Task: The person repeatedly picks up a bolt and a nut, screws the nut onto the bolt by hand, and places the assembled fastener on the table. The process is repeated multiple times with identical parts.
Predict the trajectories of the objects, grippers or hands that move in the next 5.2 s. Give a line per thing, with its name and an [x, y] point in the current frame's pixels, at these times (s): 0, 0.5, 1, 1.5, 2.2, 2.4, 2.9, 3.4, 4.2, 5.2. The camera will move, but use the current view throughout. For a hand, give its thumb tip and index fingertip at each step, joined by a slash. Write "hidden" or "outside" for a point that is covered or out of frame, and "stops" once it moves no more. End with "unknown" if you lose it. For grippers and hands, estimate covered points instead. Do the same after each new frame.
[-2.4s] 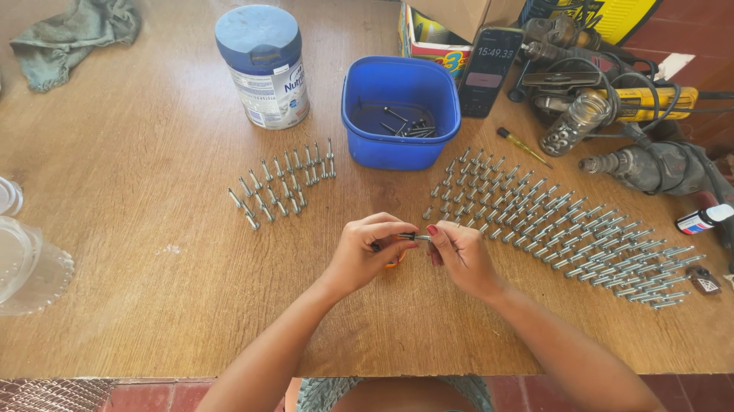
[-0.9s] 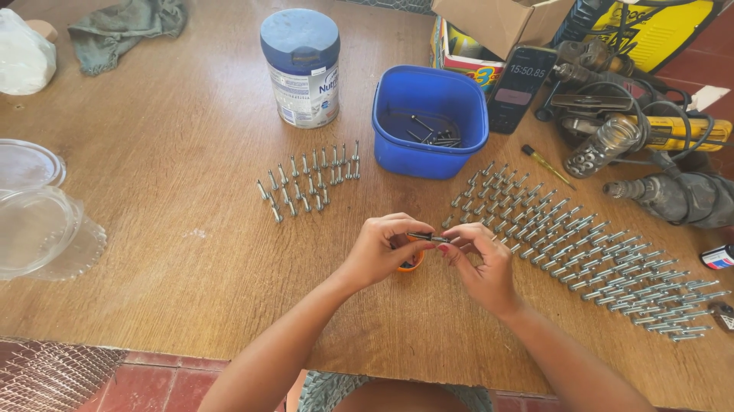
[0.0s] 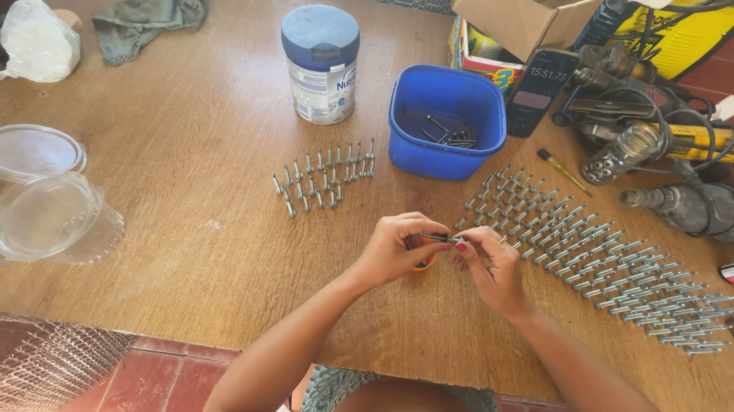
long steel bolt: [444, 238] [437, 237] [462, 246] [484, 241] [497, 234] [487, 233] [479, 242] [476, 235] [486, 236] [479, 234]
small steel nut: [445, 238] [440, 237] [470, 246] [489, 239] [499, 231] [489, 231] [478, 239] [479, 235] [487, 235] [479, 237]
left hand: [444, 246]/[447, 231] [444, 247]/[448, 230] [465, 260]/[476, 235] [482, 253]/[496, 230] [496, 238]/[501, 224] [487, 239]/[491, 224] [479, 246]/[485, 236] [477, 242]/[482, 230] [485, 243]/[486, 226] [484, 249]/[482, 234]
right hand: [462, 241]/[453, 241] [461, 240]/[454, 231] [486, 253]/[474, 243] [508, 250]/[498, 240] [512, 244]/[510, 231] [499, 240]/[498, 227] [492, 233]/[487, 268] [488, 238]/[486, 229] [474, 252]/[469, 230] [470, 252]/[471, 253]

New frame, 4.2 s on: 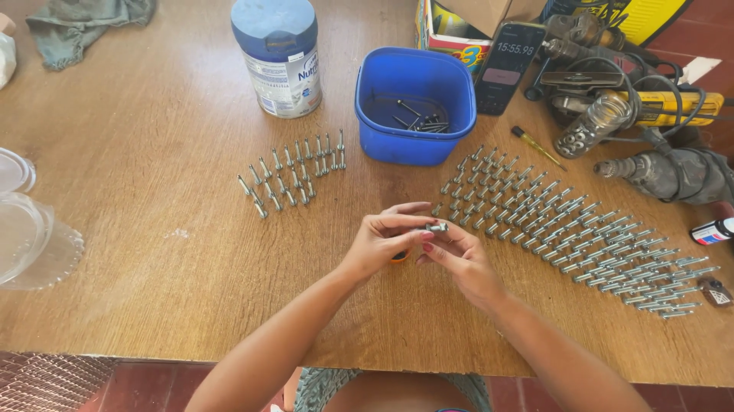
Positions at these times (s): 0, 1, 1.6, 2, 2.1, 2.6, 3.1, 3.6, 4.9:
left hand: [430, 236]/[431, 218] [431, 242]/[430, 226] [430, 241]/[429, 227] [431, 245]/[430, 230] [431, 243]/[431, 228] [432, 248]/[432, 232] [430, 243]/[431, 228] [434, 249]/[435, 234] [430, 240]/[427, 220]
right hand: [425, 245]/[419, 222] [420, 246]/[421, 246] [427, 245]/[417, 243] [419, 250]/[422, 246] [422, 246]/[418, 245] [418, 251]/[422, 250] [427, 245]/[417, 245] [416, 254]/[424, 252] [439, 232]/[436, 227]

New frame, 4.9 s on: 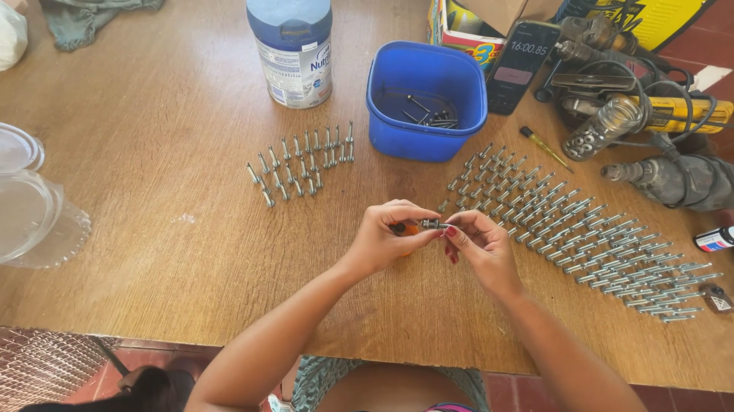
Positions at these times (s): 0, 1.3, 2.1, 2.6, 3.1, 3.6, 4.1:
right hand: [450, 229]/[447, 224] [447, 229]/[443, 231] [447, 229]/[443, 221] [448, 223]/[446, 252] [452, 224]/[439, 225] [451, 221]/[443, 237] [455, 223]/[441, 220]

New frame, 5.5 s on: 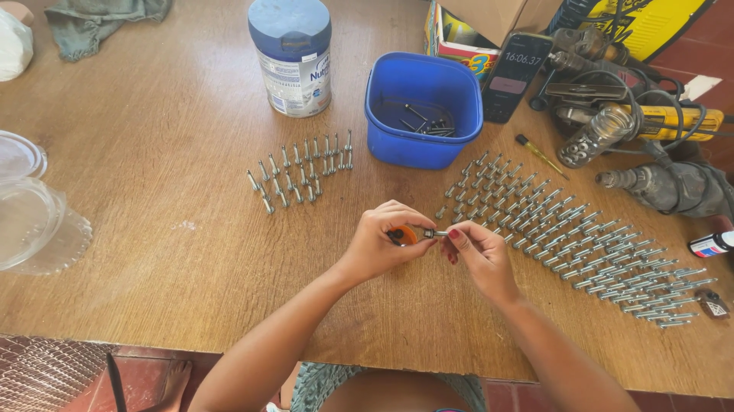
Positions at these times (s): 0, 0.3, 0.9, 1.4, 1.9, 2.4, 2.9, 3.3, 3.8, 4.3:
long steel bolt: [437, 233] [438, 233] [447, 221] [448, 194] [435, 124] hidden hidden hidden hidden hidden
small steel nut: [432, 233] [431, 232] [440, 218] [440, 193] hidden hidden hidden hidden hidden hidden
long steel bolt: [317, 184] [317, 184] [317, 184] [317, 184] [317, 184] [317, 184] [318, 185] [336, 195] [466, 221] [435, 229]
left hand: [433, 241]/[434, 229] [432, 241]/[432, 227] [408, 237]/[415, 224] [393, 245]/[398, 246] [391, 244]/[397, 245] [397, 243]/[398, 242] [394, 245]/[395, 249] [393, 244]/[395, 239] [404, 231]/[409, 228] [414, 222]/[403, 200]
right hand: [452, 229]/[442, 243] [448, 236]/[441, 231] [463, 223]/[452, 230] [466, 197]/[462, 193] [449, 112]/[438, 112] [329, 182]/[323, 172] [320, 192]/[321, 184] [348, 194]/[349, 188] [474, 199]/[459, 212] [426, 234]/[422, 217]

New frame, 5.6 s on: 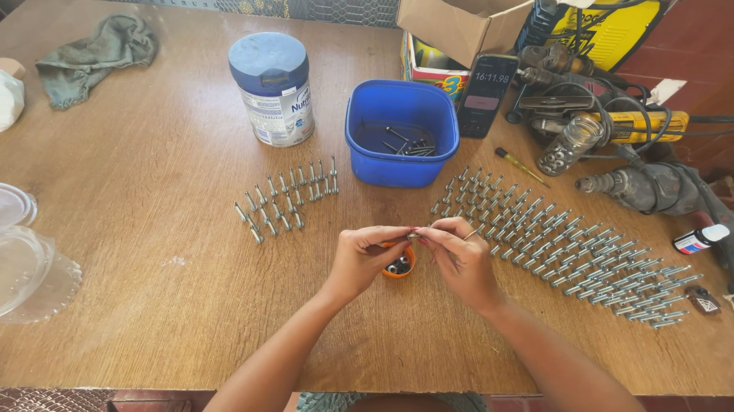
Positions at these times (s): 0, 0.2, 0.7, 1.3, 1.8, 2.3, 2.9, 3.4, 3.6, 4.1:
right hand: [429, 235]/[418, 232] [427, 238]/[426, 219] [420, 241]/[424, 222] [432, 234]/[428, 222] [440, 226]/[428, 241] [432, 231]/[429, 223] [427, 239]/[426, 227] [433, 229]/[424, 246] [426, 237]/[428, 219] [432, 230]/[428, 258]

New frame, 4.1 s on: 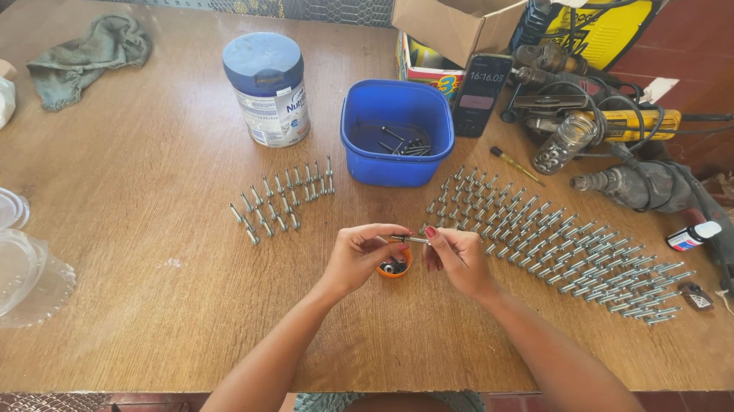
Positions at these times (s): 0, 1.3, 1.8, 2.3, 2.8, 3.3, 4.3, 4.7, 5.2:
right hand: [427, 229]/[423, 258] [422, 240]/[423, 231] [430, 238]/[427, 255] [420, 243]/[420, 233] [429, 235]/[426, 259] [423, 242]/[423, 237] [423, 240]/[424, 230] [425, 239]/[422, 253] [422, 243]/[420, 233]

